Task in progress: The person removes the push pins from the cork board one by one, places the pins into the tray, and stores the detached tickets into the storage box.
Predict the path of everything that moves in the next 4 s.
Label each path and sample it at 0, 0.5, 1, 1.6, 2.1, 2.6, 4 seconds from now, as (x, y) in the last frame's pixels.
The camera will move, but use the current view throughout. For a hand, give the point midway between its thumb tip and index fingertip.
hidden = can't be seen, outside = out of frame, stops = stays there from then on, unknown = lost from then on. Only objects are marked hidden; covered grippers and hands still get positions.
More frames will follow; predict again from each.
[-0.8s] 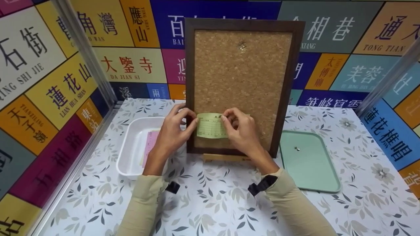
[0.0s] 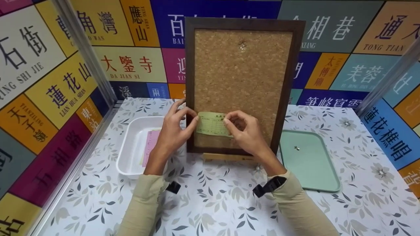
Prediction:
green paper ticket: (216, 124) (216, 120) (210, 121) (201, 121) (185, 117) (176, 117) (145, 142)
metal push pin: (225, 118) (232, 119) (243, 120) (261, 123) (275, 128) (287, 134) hidden
left hand: (200, 115) (195, 112) (188, 109) (180, 107) (166, 105) (157, 105) (143, 113)
right hand: (228, 118) (238, 118) (249, 119) (266, 122) (280, 128) (292, 133) (306, 150)

